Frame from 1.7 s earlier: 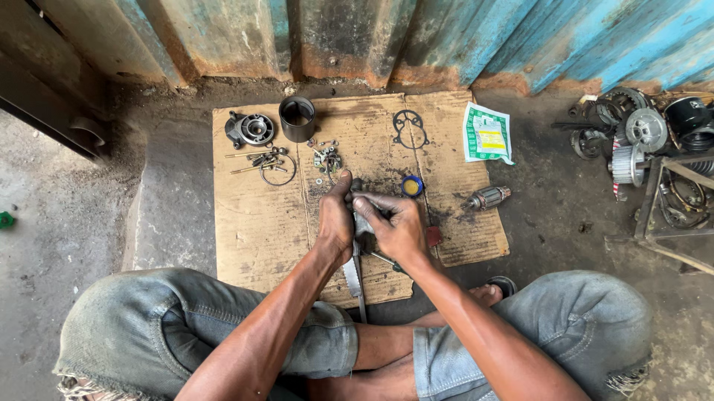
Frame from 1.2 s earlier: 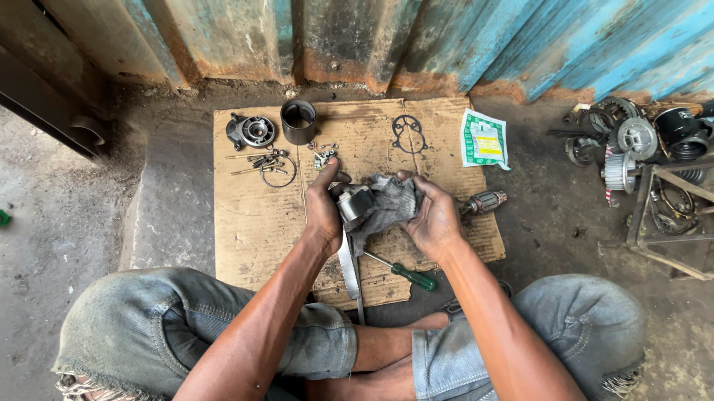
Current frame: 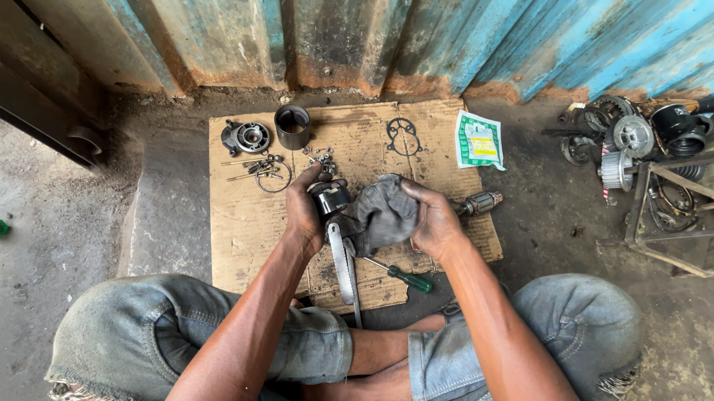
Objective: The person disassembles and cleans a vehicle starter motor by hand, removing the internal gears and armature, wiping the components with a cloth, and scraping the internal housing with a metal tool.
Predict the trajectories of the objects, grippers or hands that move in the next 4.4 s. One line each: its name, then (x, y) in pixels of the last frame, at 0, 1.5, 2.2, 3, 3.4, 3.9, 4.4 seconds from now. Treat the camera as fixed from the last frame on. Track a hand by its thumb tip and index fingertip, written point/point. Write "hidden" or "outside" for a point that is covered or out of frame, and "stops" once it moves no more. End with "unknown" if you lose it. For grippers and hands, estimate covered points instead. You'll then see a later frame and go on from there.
black cylindrical starter solenoid: (330, 199) (342, 204) (363, 221) (364, 227) (357, 219) (361, 222) (365, 230)
grey cloth rag: (382, 215) (360, 212) (368, 207) (371, 210) (359, 205) (368, 203) (374, 209)
left hand: (314, 165)/(328, 175) (338, 185)/(340, 182) (363, 197)/(363, 198) (358, 189)/(369, 201) (351, 183)/(354, 193) (356, 179)/(352, 181) (360, 181)/(354, 181)
right hand: (402, 183)/(395, 183) (374, 209)/(372, 191) (386, 177)/(357, 171) (399, 170)/(353, 182) (378, 182)/(357, 209) (389, 177)/(360, 176) (401, 170)/(378, 172)

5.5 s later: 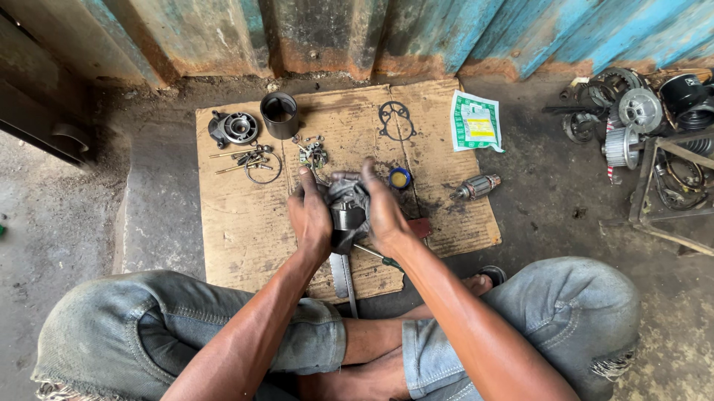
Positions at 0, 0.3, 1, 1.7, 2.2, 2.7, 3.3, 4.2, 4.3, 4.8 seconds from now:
black cylindrical starter solenoid: (347, 217) (348, 223) (341, 218) (358, 215) (332, 200) (322, 198) (316, 195) (328, 203) stops
grey cloth rag: (350, 195) (352, 201) (354, 207) (368, 202) (382, 203) (373, 205) (365, 210) (346, 227) stops
left hand: (300, 169)/(327, 195) (307, 172)/(334, 197) (310, 177)/(323, 186) (329, 170)/(351, 187) (295, 158)/(345, 174) (307, 149)/(328, 161) (294, 150)/(317, 164) (314, 173)/(331, 175) (313, 174)/(327, 175) (320, 177)/(330, 177)
right hand: (373, 162)/(337, 186) (372, 170)/(344, 190) (370, 175)/(339, 199) (396, 176)/(374, 193) (414, 160)/(377, 175) (410, 185)/(370, 162) (382, 190)/(366, 166) (334, 203)/(337, 195) (342, 197)/(341, 192) (346, 196)/(342, 192)

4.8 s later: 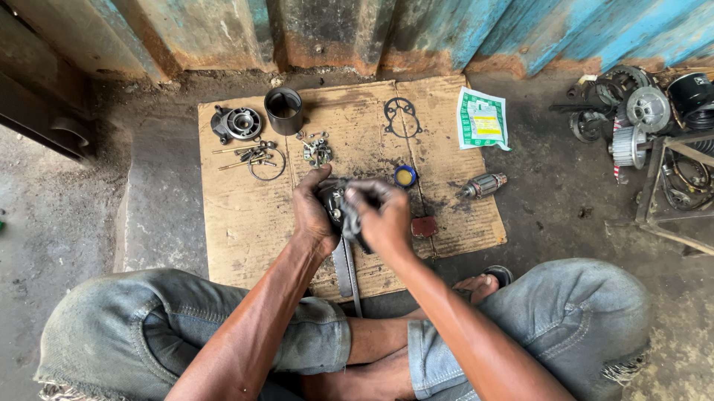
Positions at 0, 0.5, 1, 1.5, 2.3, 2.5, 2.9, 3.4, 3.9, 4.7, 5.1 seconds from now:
grey cloth rag: (354, 222) (353, 217) (347, 221) (354, 214) (358, 214) (352, 227) (361, 230) (355, 234) (352, 239) (383, 223) (383, 219)
left hand: (325, 174)/(335, 175) (323, 169)/(334, 176) (302, 161)/(329, 170) (311, 171)/(323, 167) (315, 152)/(331, 174) (328, 165)/(341, 183) (332, 169)/(348, 188) (341, 175)/(355, 194) (352, 182)/(366, 197) (325, 164)/(336, 174) (325, 166)/(336, 176)
right hand: (352, 194)/(348, 189) (348, 204)/(345, 201) (348, 221)/(338, 212) (336, 212)/(338, 209) (345, 221)/(343, 215) (335, 226)/(333, 212) (343, 232)/(336, 222) (341, 223)/(336, 215) (338, 223)/(335, 213) (412, 195)/(404, 186) (408, 195)/(409, 187)

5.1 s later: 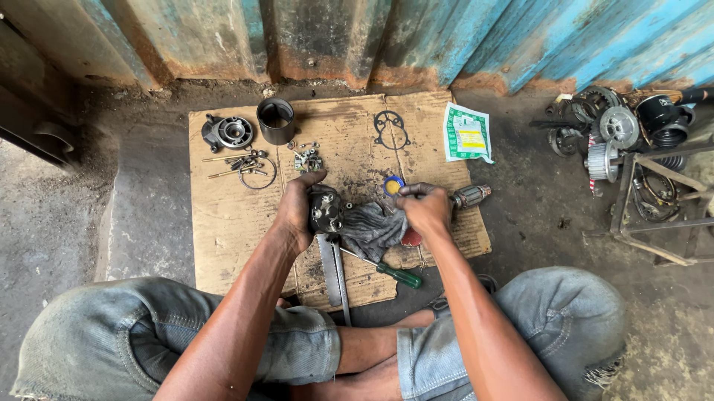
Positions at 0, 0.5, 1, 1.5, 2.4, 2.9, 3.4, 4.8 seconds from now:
grey cloth rag: (374, 227) (369, 223) (379, 219) (377, 220) (360, 228) (363, 224) (355, 224) (344, 243)
left hand: (319, 173)/(329, 184) (319, 174)/(330, 177) (314, 174)/(325, 176) (314, 171)/(327, 183) (320, 175)/(343, 193) (329, 177)/(343, 196) (309, 173)/(328, 194) (305, 166)/(328, 195)
right hand: (398, 203)/(400, 196) (393, 195)/(394, 191) (425, 190)/(415, 173) (416, 193)/(406, 180) (343, 209)/(339, 202) (344, 207)/(343, 198) (344, 211)/(343, 206) (351, 216)/(339, 207)

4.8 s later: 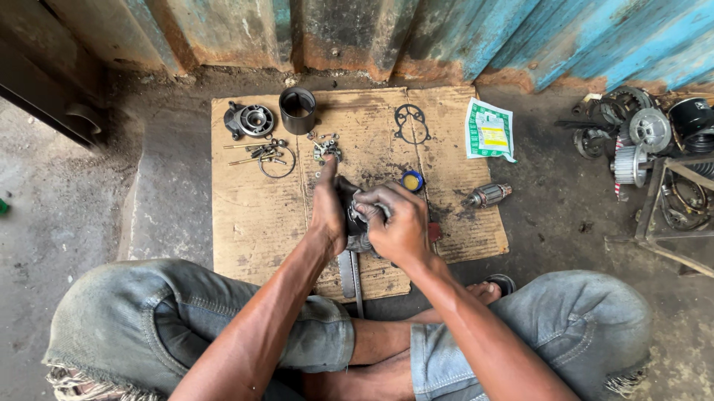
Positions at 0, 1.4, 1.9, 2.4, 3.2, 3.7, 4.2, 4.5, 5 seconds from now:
black cylindrical starter solenoid: (351, 209) (347, 207) (345, 208) (342, 202) (344, 205) (342, 197) (334, 191) (342, 193) (343, 197)
grey cloth rag: (363, 234) (358, 231) (360, 215) (355, 231) (357, 232) (354, 240) (366, 245) (357, 232) (358, 226)
left hand: (326, 155)/(347, 185) (313, 156)/(353, 184) (315, 161)/(341, 177) (307, 148)/(338, 179) (318, 147)/(331, 190) (323, 146)/(339, 172) (298, 143)/(324, 163) (315, 144)/(340, 168) (317, 150)/(340, 175)
right hand: (371, 208)/(359, 198) (368, 221)/(350, 215) (357, 207)/(350, 202) (357, 215)/(350, 208) (349, 215)/(349, 202) (347, 213)/(363, 196) (376, 217)/(375, 218) (350, 213)/(351, 202) (350, 218)/(348, 209)

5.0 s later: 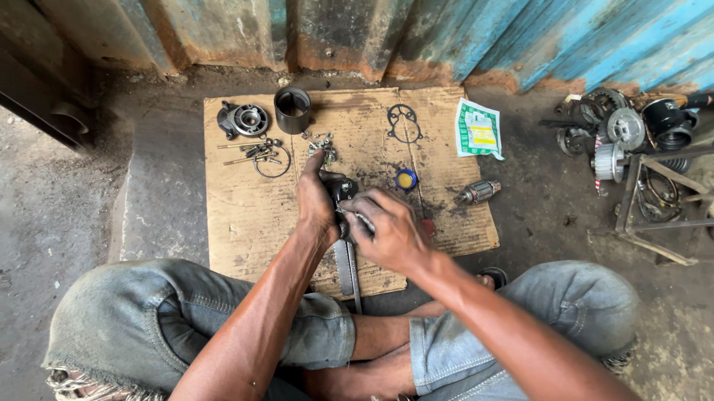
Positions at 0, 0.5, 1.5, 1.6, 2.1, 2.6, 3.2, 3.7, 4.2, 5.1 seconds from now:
black cylindrical starter solenoid: (341, 196) (347, 198) (343, 197) (342, 198) (344, 203) (348, 208) (356, 222) (351, 222) (339, 209) (345, 197)
grey cloth rag: (358, 224) (361, 238) (380, 234) (371, 229) (363, 231) (376, 229) (382, 218) (379, 228) (370, 234) (367, 225)
left hand: (315, 151)/(338, 175) (334, 150)/(346, 179) (315, 150)/(339, 171) (319, 155)/(342, 174) (331, 163)/(345, 177) (337, 164)/(357, 184) (351, 172)/(370, 196) (353, 171)/(375, 197) (329, 162)/(359, 188) (333, 172)/(354, 180)
right hand: (350, 216)/(347, 207) (353, 220)/(358, 201) (381, 204)/(381, 196) (362, 216)/(360, 208) (363, 218)/(350, 219) (365, 207)/(366, 202) (369, 203)/(374, 204) (364, 204)/(370, 199) (366, 215)/(363, 195) (362, 204)/(365, 198)

